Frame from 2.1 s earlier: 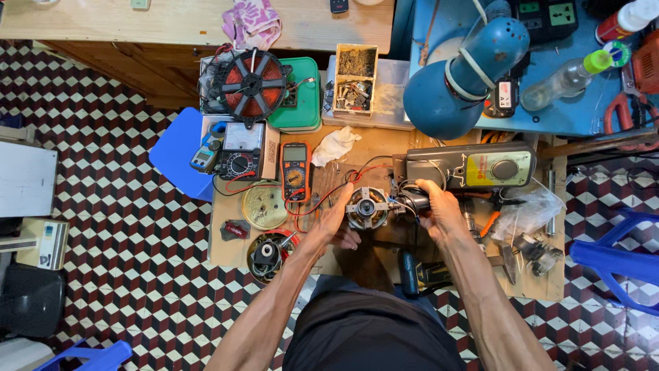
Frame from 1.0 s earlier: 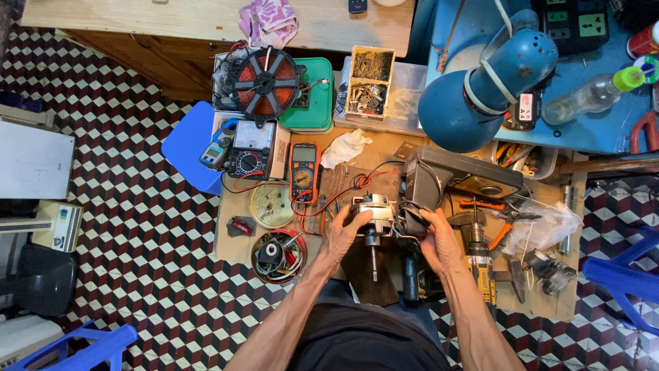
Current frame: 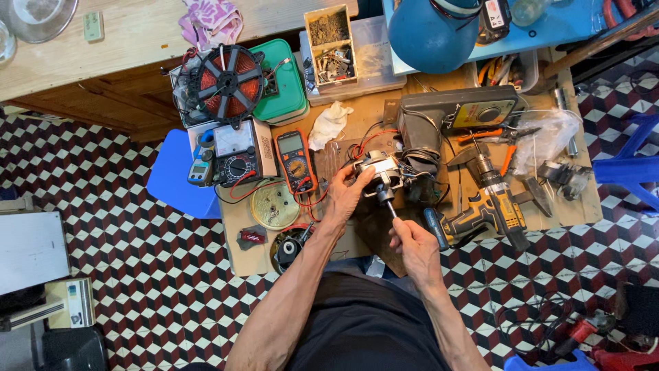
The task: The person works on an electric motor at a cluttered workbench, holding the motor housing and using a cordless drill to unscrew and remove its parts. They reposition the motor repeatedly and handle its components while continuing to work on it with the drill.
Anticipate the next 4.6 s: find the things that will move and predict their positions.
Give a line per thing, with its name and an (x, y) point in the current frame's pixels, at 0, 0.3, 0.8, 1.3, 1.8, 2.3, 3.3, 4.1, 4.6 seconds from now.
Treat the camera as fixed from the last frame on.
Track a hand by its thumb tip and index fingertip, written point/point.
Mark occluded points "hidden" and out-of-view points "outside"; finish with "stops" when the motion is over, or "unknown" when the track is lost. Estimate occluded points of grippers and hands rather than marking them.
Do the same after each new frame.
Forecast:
right hand: (397, 221)/(390, 234) (403, 216)/(396, 230) (389, 223)/(385, 227) (388, 229)/(387, 229) (389, 230)/(388, 230) (395, 237)/(391, 235) stops

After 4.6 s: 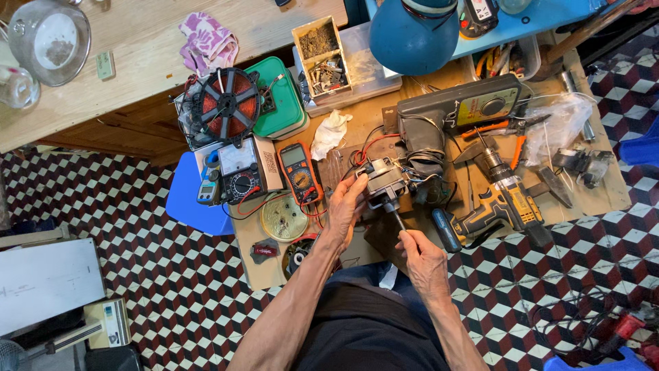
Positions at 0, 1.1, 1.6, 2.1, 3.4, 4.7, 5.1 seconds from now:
silver electric fan motor: (384, 180) (386, 182) (384, 177) (385, 173) (384, 156) (387, 139) (400, 150)
dark gray fan stand with yellow dial panel: (448, 109) (448, 109) (448, 109) (448, 109) (451, 93) (453, 84) (450, 85)
yellow and black cordless drill: (509, 202) (509, 202) (509, 202) (509, 202) (513, 197) (616, 206) (614, 214)
left hand: (363, 180)/(363, 176) (374, 188)/(361, 179) (375, 183)/(359, 175) (376, 179)/(367, 168) (385, 166)/(363, 144) (377, 171)/(374, 131) (378, 177)/(393, 158)
right hand: (403, 236)/(398, 237) (404, 235)/(393, 242) (482, 209)/(468, 209) (520, 197)/(511, 196) (484, 199)/(484, 204) (569, 225)/(578, 208) (559, 238)/(562, 227)

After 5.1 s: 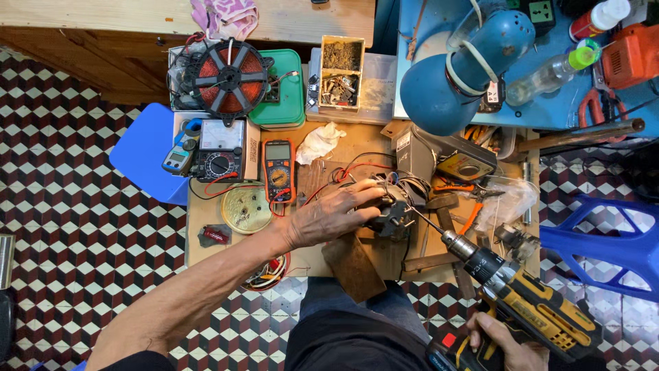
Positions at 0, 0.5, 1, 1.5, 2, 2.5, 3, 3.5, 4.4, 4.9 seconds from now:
silver electric fan motor: (385, 206) (370, 203) (358, 207) (355, 213) (355, 218) (352, 223) stops
dark gray fan stand with yellow dial panel: (439, 157) (436, 155) (433, 158) (429, 172) stops
yellow and black cordless drill: (525, 308) (518, 312) (460, 319) (402, 345) (378, 347) (358, 347) (358, 342) (356, 346) (349, 339) (348, 342)
left hand: (357, 222)/(378, 212) (341, 219)/(354, 213) (336, 222)/(342, 185) (344, 242)/(341, 192) (343, 242)/(342, 198) (341, 245)/(338, 201) stops
right hand: (483, 317)/(487, 307) (478, 321)/(481, 310) (422, 321)/(423, 314) (371, 332)/(384, 315) (351, 336)/(355, 331) (332, 330)/(335, 327) (335, 329)/(338, 324) (332, 329)/(333, 325) (324, 323)/(332, 313) (322, 320)/(328, 311)

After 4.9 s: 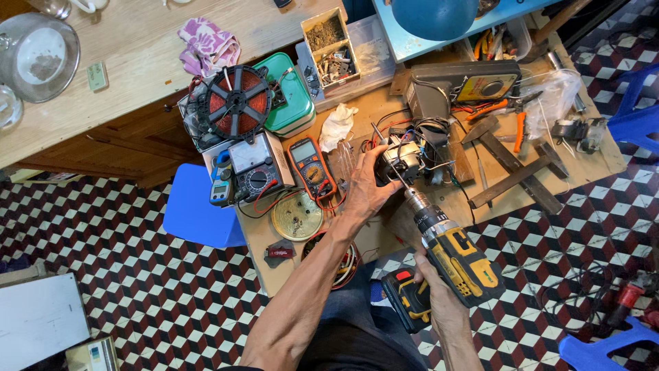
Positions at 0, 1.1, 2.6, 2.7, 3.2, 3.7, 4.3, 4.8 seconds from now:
yellow and black cordless drill: (455, 263) (454, 265) (470, 267) (469, 269) (469, 268) (470, 263) (468, 265) (477, 263)
left hand: (400, 183)/(385, 145) (399, 184)/(385, 148) (417, 177)/(404, 144) (417, 177)/(402, 143) (415, 177)/(402, 144) (414, 182)/(406, 145) stops
right hand: (418, 258)/(420, 249) (424, 267)/(431, 253) (442, 260)/(444, 246) (440, 262)/(444, 247) (438, 263)/(442, 249) (437, 258)/(440, 252) (439, 267)/(441, 261) (446, 255)/(446, 248)

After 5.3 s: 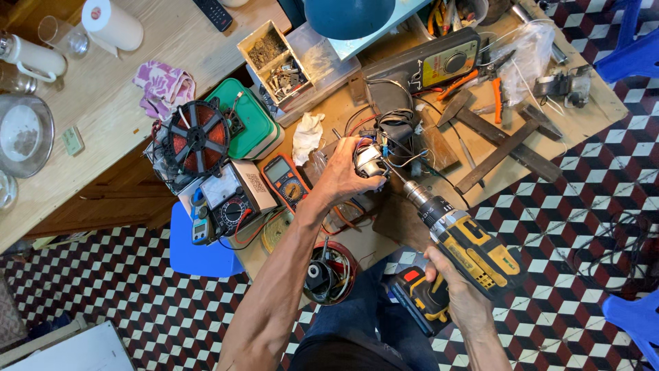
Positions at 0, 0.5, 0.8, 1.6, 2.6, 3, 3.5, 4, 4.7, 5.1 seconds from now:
silver electric fan motor: (369, 161) (370, 162) (369, 163) (375, 132) (356, 129) (357, 119) (349, 116) (346, 115) (342, 114) (339, 114)
dark gray fan stand with yellow dial panel: (414, 72) (414, 72) (414, 72) (418, 59) (424, 47) (395, 48) stops
yellow and black cordless drill: (468, 255) (474, 264) (523, 314) (604, 227) (586, 88) (517, 65) (479, 43) (446, 42) (419, 33) (432, 24)
left hand: (380, 181)/(368, 141) (384, 185)/(361, 129) (374, 197)/(352, 143) (387, 158)/(357, 106) (374, 141)/(332, 113) (385, 135)/(319, 115) (381, 126)/(315, 111) (377, 126)/(312, 111) stops
right hand: (434, 254)/(434, 245) (438, 268)/(438, 246) (474, 310)/(476, 284) (548, 238)/(540, 218) (556, 129)/(544, 127) (507, 108)/(497, 98) (482, 84)/(477, 80) (463, 60)/(413, 43) (445, 58)/(420, 46) (473, 50)/(429, 53)

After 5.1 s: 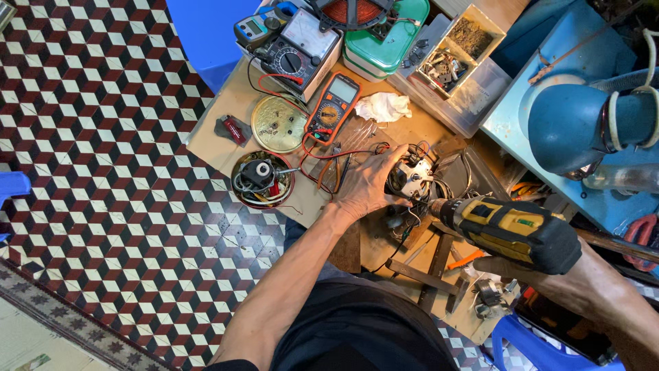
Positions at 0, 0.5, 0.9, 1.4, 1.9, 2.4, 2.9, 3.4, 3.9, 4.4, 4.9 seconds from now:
silver electric fan motor: (411, 174) (411, 177) (408, 180) (405, 179) (406, 186) stops
yellow and black cordless drill: (512, 234) (508, 234) (490, 241) (509, 291) (455, 295) (448, 296) (454, 295) (454, 296) (457, 295) (459, 299) (420, 303)
left hand: (411, 206)/(404, 144) (411, 206)/(404, 143) (409, 209)/(402, 145) (405, 207)/(401, 141) (398, 198)/(403, 156) (394, 195)/(403, 156) (395, 202)/(403, 158) stops
right hand: (499, 275)/(486, 236) (473, 262)/(472, 234) (479, 265)/(484, 214) (473, 288)/(482, 234) (418, 307)/(428, 275) (408, 303)/(417, 279) (412, 303)/(432, 275) (411, 305)/(424, 280) (410, 305)/(429, 282) (416, 311)/(434, 282) (418, 309)/(435, 265)

